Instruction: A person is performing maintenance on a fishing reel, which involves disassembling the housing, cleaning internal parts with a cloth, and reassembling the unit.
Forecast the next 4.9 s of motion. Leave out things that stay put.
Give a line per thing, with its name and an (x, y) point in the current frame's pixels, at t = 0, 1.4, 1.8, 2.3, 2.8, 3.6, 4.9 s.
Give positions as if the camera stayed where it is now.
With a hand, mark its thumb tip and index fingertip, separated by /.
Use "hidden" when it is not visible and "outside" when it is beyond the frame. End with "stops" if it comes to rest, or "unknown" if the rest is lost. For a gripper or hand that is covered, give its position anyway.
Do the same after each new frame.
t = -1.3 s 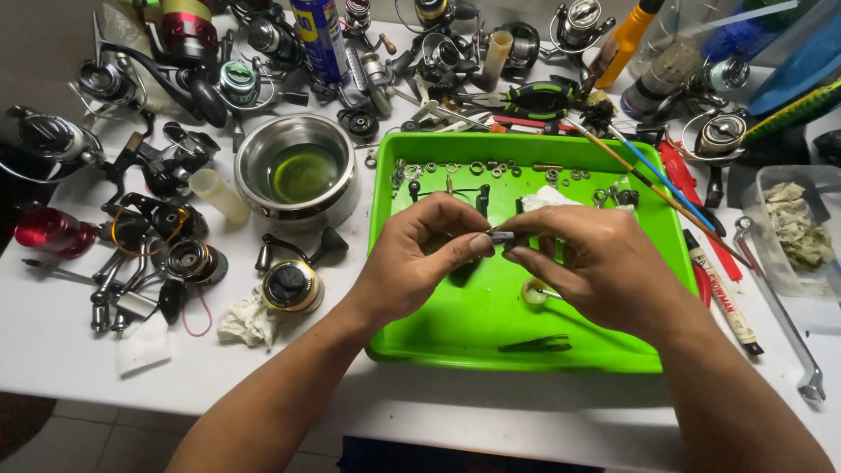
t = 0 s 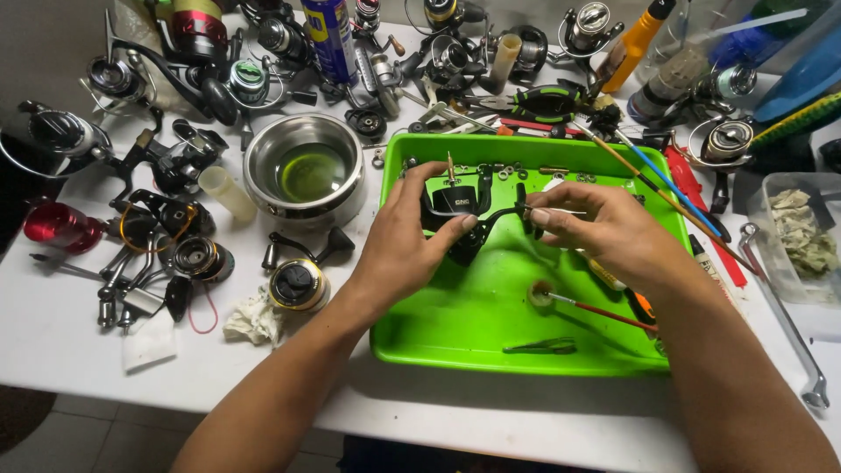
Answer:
black spinning reel body: (457, 214) (453, 197) (452, 194) (455, 197) (461, 201) (471, 204) (465, 230)
small dark reel end cover: (526, 210) (534, 207) (525, 212) (505, 225) (499, 241) (489, 239) (493, 217)
left hand: (471, 218)/(442, 160) (427, 189)/(424, 165) (426, 189)/(420, 159) (442, 210)/(418, 153) (446, 216)/(423, 156) (462, 220)/(447, 161) (479, 264)/(465, 161)
right hand: (533, 219)/(525, 211) (537, 223)/(535, 208) (523, 231)/(526, 215) (503, 238)/(512, 218) (498, 246)/(505, 235) (511, 239)/(532, 220) (517, 231)/(514, 216)

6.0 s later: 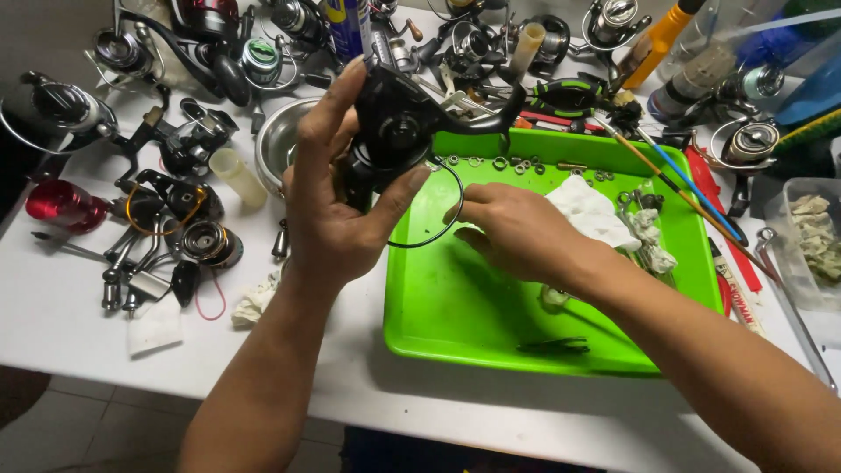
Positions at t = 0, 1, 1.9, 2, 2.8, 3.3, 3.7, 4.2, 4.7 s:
black spinning reel body: (392, 125) (461, 200) (509, 252) (507, 252) (507, 269) (507, 276) (510, 280) stops
left hand: (424, 170)/(354, 77) (476, 222)/(463, 158) (503, 277)/(550, 244) (500, 277)/(547, 244) (499, 290)/(545, 242) (499, 296)/(547, 249) (499, 299)/(551, 257) stops
right hand: (462, 235)/(453, 219) (525, 251)/(522, 251) (589, 259)/(594, 251) (596, 252)/(603, 243) (596, 244)/(603, 235) (592, 241)/(599, 230) (582, 245)/(579, 233) (584, 243)/(571, 232) (581, 260)/(574, 248)

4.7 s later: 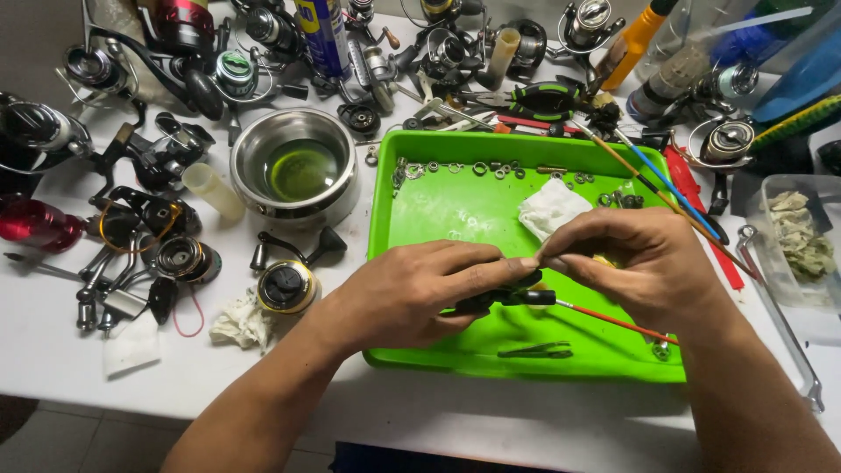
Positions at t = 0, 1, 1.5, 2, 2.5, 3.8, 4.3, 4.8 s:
black spinning reel body: (489, 292) (487, 266) (497, 270) (497, 271) (492, 272) (483, 250) (490, 262) (490, 253)
black and orange screwdriver: (647, 309) (647, 309) (647, 309) (647, 309) (647, 309) (647, 309) (647, 309) (641, 290)
left hand: (476, 309)/(526, 267) (471, 294)/(517, 252) (471, 295)/(514, 243) (470, 298)/(513, 243) (477, 302)/(507, 241) (469, 276)/(500, 219) (476, 278)/(510, 236) (481, 278)/(515, 247)
right hand: (556, 264)/(548, 252) (543, 263)/(538, 255) (548, 254)/(534, 241) (547, 254)/(531, 239) (540, 254)/(529, 245) (652, 185)/(661, 172) (641, 300)/(659, 310) (625, 306)/(663, 317)

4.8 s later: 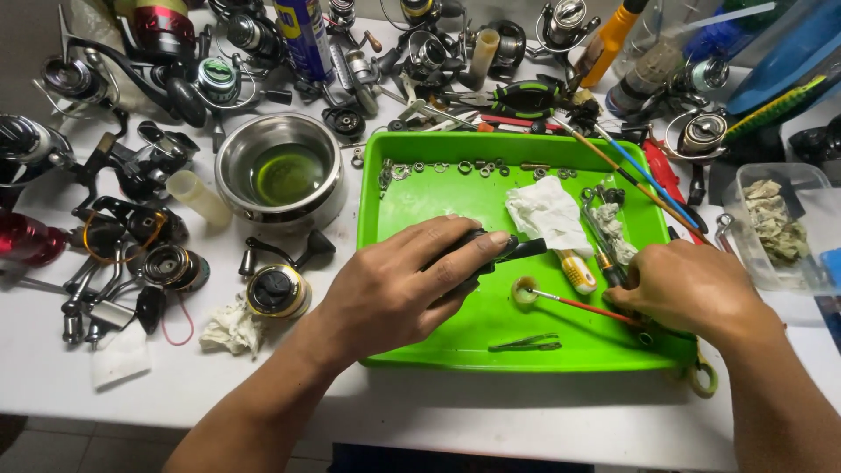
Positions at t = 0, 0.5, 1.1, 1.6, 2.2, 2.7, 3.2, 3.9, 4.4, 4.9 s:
black and orange screwdriver: (618, 280) (638, 267) (679, 195) (620, 204) (612, 206) (610, 212) (609, 214) (599, 231) stops
left hand: (466, 275)/(496, 243) (466, 273)/(496, 245) (465, 276)/(507, 255) (471, 277)/(511, 258) (474, 276)/(515, 262) (470, 276)/(513, 260) stops
right hand: (609, 298)/(647, 307) (629, 274)/(645, 274) (678, 205)/(679, 150) (637, 218)/(630, 177) (633, 226)/(622, 188) (631, 238)/(615, 198) (627, 241)/(610, 207) (596, 256)/(593, 208) (604, 250)/(617, 212) (614, 248)/(607, 217)

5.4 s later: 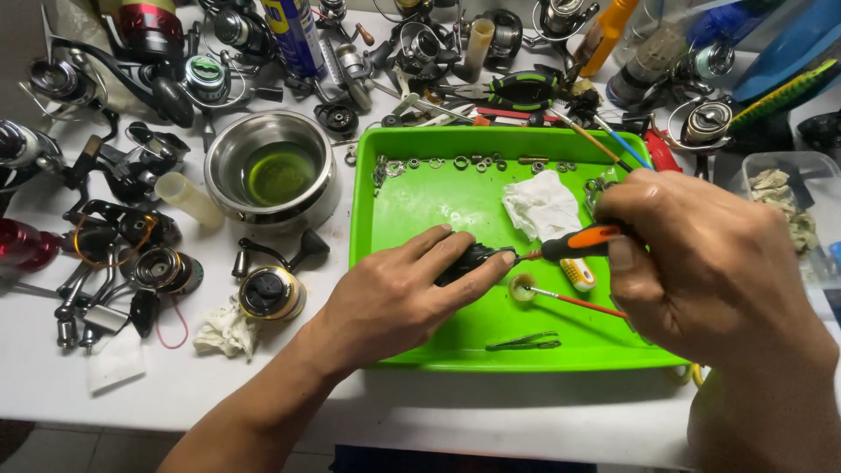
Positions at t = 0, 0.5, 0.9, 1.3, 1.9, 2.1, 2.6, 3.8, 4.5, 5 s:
right hand: (615, 239)/(611, 213) (599, 253)/(624, 239) (604, 246)/(609, 215) (591, 260)/(619, 224) (595, 271)/(627, 214) (587, 254)/(638, 238) (576, 259)/(657, 237) (577, 253)/(652, 239) (575, 255)/(650, 250) (595, 268)/(617, 218)

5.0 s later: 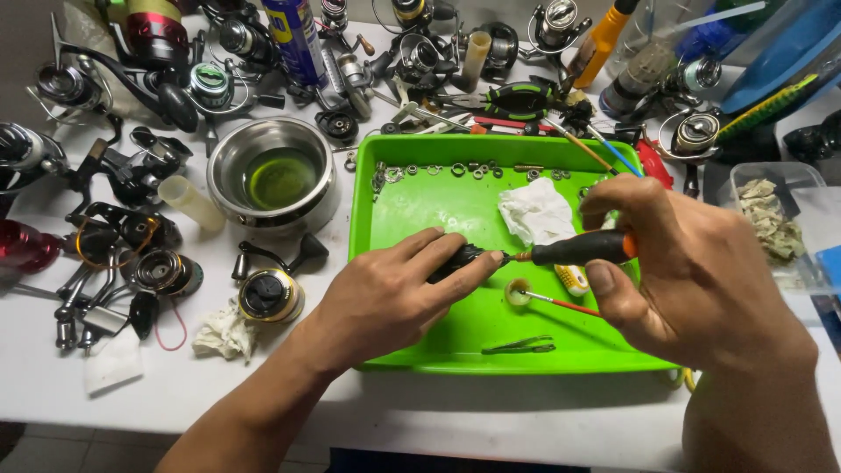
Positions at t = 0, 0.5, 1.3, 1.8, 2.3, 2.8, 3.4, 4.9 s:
black spinning reel body: (459, 259) (459, 264) (460, 261) (463, 265) (461, 260) (462, 259) (457, 250) (562, 198)
black and orange screwdriver: (582, 248) (573, 256) (571, 262) (579, 256) (587, 254) (594, 246) (614, 246) (590, 281)
left hand: (439, 282)/(494, 257) (442, 286)/(493, 261) (443, 284)/(492, 259) (445, 279)/(495, 260) (439, 274)/(493, 255) (438, 268)/(495, 257) (461, 274)/(459, 209) (250, 345)/(240, 301)
right hand: (587, 270)/(608, 223) (572, 259)/(624, 243) (574, 272)/(588, 235) (573, 284)/(591, 230) (575, 276)/(600, 229) (590, 258)/(610, 226) (608, 263)/(623, 238) (655, 185)/(647, 200)

